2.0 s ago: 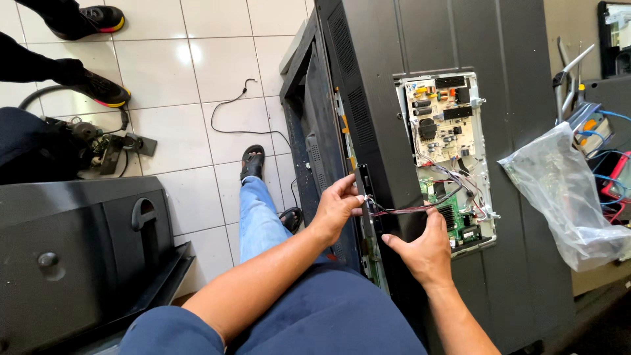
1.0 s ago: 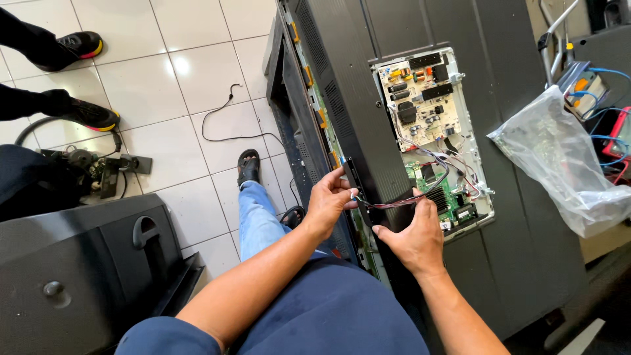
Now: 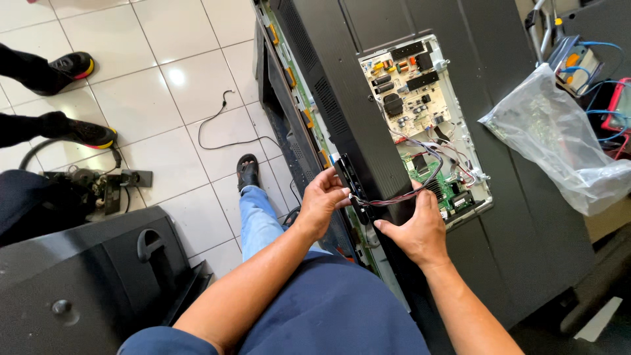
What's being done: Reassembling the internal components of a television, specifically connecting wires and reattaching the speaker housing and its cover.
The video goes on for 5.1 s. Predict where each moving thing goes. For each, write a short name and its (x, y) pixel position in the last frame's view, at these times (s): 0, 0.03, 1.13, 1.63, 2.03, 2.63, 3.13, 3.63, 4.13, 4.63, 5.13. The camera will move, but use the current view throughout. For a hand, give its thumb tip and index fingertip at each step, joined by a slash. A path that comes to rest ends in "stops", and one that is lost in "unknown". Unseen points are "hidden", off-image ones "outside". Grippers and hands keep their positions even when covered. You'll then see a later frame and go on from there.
long black speaker housing cover: (385, 187) (386, 187) (421, 186) (423, 202) (412, 190) (422, 187) stops
small black slotted plastic module: (353, 189) (354, 189) (413, 193) (422, 189) (422, 175) (437, 171) (511, 161) (552, 145) (557, 147) stops
multicolored wire bundle with white connectors: (409, 194) (410, 194) (467, 167) (482, 170) (474, 146) (470, 148) (506, 144) (549, 156) (547, 161) stops
left hand: (349, 191)/(343, 169) (349, 191)/(343, 170) (428, 188)/(414, 180) (431, 177)/(419, 174) (429, 164)/(413, 165) (431, 175)/(422, 170) (524, 177)/(523, 170) (561, 169)/(553, 168) (558, 175)/(541, 172) (551, 176)/(542, 181) (561, 167)/(535, 169)
right hand: (378, 225)/(414, 181) (379, 224)/(415, 180) (436, 230)/(407, 213) (441, 214)/(432, 208) (427, 192)/(429, 178) (448, 193)/(440, 185) (504, 191)/(498, 176) (547, 178)/(547, 168) (547, 178)/(547, 171) (545, 180)/(545, 164) (547, 180)/(545, 164)

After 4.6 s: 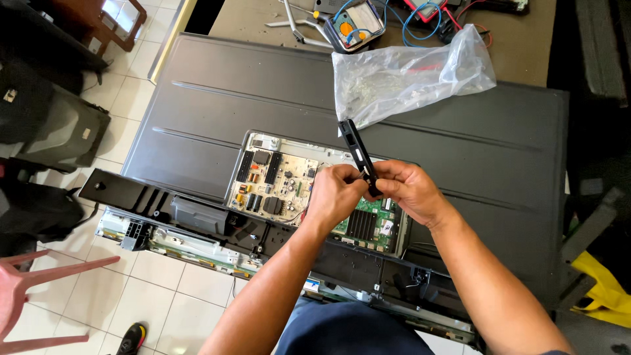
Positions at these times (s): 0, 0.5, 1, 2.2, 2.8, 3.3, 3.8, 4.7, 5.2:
small black slotted plastic module: (359, 156) (355, 160) (349, 168) (361, 201) (372, 194) (376, 196) (370, 212) (353, 219) (347, 223)
multicolored wire bundle with white connectors: (355, 179) (356, 178) (348, 183) (322, 192) (190, 138) (219, 229) (238, 286) (332, 245) (335, 244)
left hand: (366, 187)/(368, 191) (363, 175)/(360, 184) (354, 182)/(353, 193) (335, 224)/(331, 228) (123, 96)/(133, 103) (57, 133)/(89, 128) (330, 263)/(329, 273) (333, 250)/(336, 250) (336, 248)/(338, 251)
right hand: (376, 181)/(366, 167) (375, 181)/(365, 169) (371, 192)/(362, 175) (354, 234)/(361, 225) (364, 218)/(370, 212) (371, 215)/(376, 212) (359, 233)/(366, 232) (349, 237)/(349, 231) (345, 240)/(344, 235)

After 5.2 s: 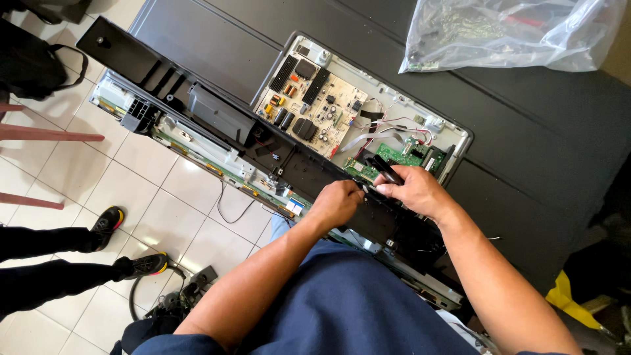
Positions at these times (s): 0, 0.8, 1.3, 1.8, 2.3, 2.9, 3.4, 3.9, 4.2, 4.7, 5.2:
small black slotted plastic module: (386, 171) (384, 170) (373, 165) (372, 164) (376, 163) (379, 165) (375, 166) (387, 162) (384, 157) (382, 153) (376, 152)
multicolored wire bundle with white connectors: (363, 188) (363, 193) (362, 194) (354, 213) (353, 215) (367, 197) (366, 194) (346, 206) (335, 196) (343, 199) (356, 193)
left hand: (364, 193)/(363, 196) (369, 192)/(369, 197) (370, 192)/(370, 197) (368, 193)/(370, 197) (366, 193)/(368, 194) (372, 196)/(371, 196) (372, 194)/(369, 195) (338, 187)/(340, 181) (324, 180)/(325, 167) (343, 195)/(337, 183) (353, 204)/(350, 187)
right hand: (378, 188)/(378, 182) (378, 191)/(375, 186) (367, 185)/(366, 180) (366, 185)/(365, 180) (369, 182)/(370, 179) (371, 184)/(372, 180) (369, 183)/(369, 179) (378, 171)/(378, 170) (374, 168)/(376, 166) (370, 167)/(372, 164) (369, 166)/(370, 165)

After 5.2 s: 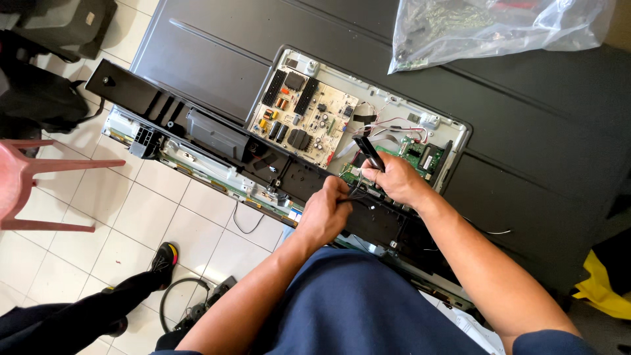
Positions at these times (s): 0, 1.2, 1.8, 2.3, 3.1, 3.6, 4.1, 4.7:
small black slotted plastic module: (371, 155) (374, 157) (385, 149) (402, 141) (398, 142) (396, 144) (390, 148) (386, 148)
multicolored wire bundle with white connectors: (353, 198) (336, 209) (358, 181) (343, 208) (343, 222) (344, 224) (342, 233) (341, 234)
left hand: (351, 209)/(348, 192) (322, 190)/(322, 192) (368, 182)/(360, 151) (388, 177)/(380, 170) (389, 175)/(390, 171) (384, 171)/(385, 169) stops
right hand: (365, 170)/(366, 169) (365, 174)/(367, 171) (371, 167)/(373, 163) (383, 153)/(384, 153) (408, 139)/(390, 143) (404, 145)/(391, 145) (396, 144)/(391, 151) (392, 143)/(389, 153)

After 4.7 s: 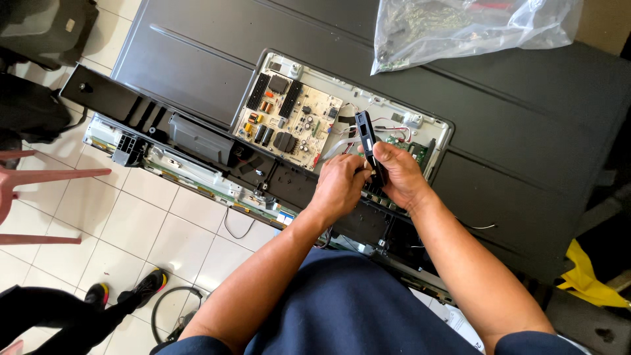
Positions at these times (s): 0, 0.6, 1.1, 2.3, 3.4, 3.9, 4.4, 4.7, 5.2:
small black slotted plastic module: (369, 148) (368, 148) (362, 147) (365, 144) (340, 149) (336, 164) (347, 161) (357, 148) (359, 154)
multicolored wire bundle with white connectors: (327, 235) (328, 235) (330, 230) (330, 226) (335, 205) (336, 206) (337, 208) (345, 207) (347, 212)
left hand: (372, 174)/(367, 174) (371, 175)/(367, 172) (371, 173)/(367, 170) (366, 166)/(365, 166) (344, 142)/(337, 131) (317, 159)/(318, 160) (340, 170)/(340, 156) (348, 156)/(347, 152) (357, 152)/(364, 150)
right hand: (374, 143)/(372, 153) (372, 144)/(368, 151) (373, 140)/(361, 146) (377, 151)/(371, 142) (349, 148)/(346, 146) (372, 165)/(379, 160) (354, 168)/(360, 167) (373, 161)/(372, 162) (371, 170)/(378, 165)

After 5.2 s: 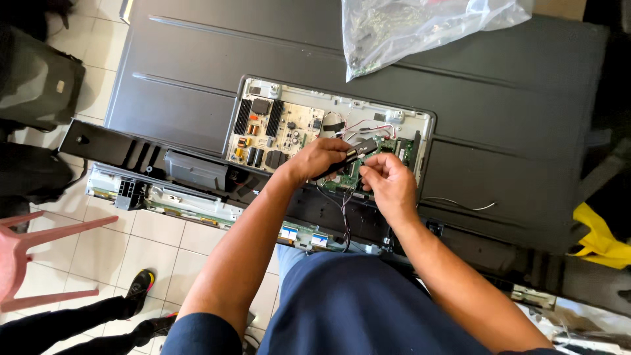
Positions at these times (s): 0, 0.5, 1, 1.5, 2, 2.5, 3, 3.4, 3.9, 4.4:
small black slotted plastic module: (347, 158) (355, 156) (361, 154) (359, 154) (360, 155) (359, 155) (357, 157) (355, 159) (357, 162) (361, 161)
left hand: (345, 156)/(352, 152) (346, 157)/(355, 156) (349, 158)/(358, 154) (354, 163)/(356, 154) (353, 161)/(357, 157) (350, 159)/(355, 157) (352, 158)/(359, 155) stops

